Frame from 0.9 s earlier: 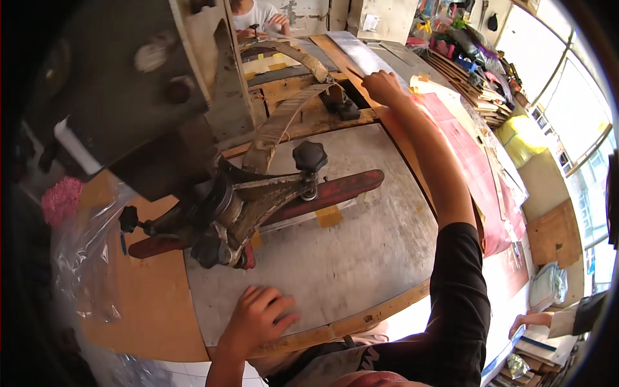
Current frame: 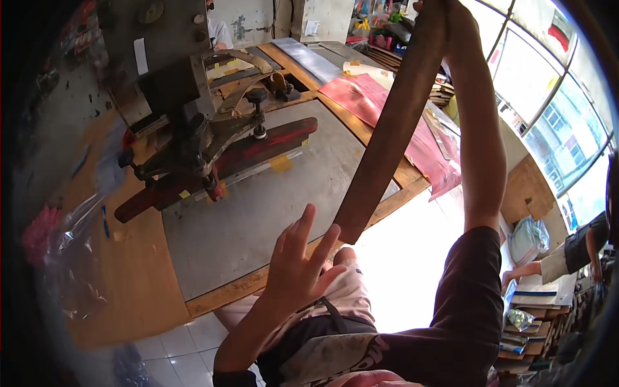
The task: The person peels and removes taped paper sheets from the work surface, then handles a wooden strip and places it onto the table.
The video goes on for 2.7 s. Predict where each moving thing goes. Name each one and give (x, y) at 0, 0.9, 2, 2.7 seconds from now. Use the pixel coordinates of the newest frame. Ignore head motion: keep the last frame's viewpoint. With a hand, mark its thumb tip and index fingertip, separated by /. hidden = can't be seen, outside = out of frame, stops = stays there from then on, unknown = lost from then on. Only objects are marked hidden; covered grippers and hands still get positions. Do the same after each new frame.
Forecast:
long brown wooden strip: (395, 126) (250, 207) (234, 185) (235, 180)
left hand: (342, 264)/(337, 227) (168, 244)/(169, 243) (158, 223)/(155, 222) (158, 220)/(151, 222)
right hand: outside (357, 160)/(358, 160) (326, 146)/(324, 145) (325, 144)/(325, 141)

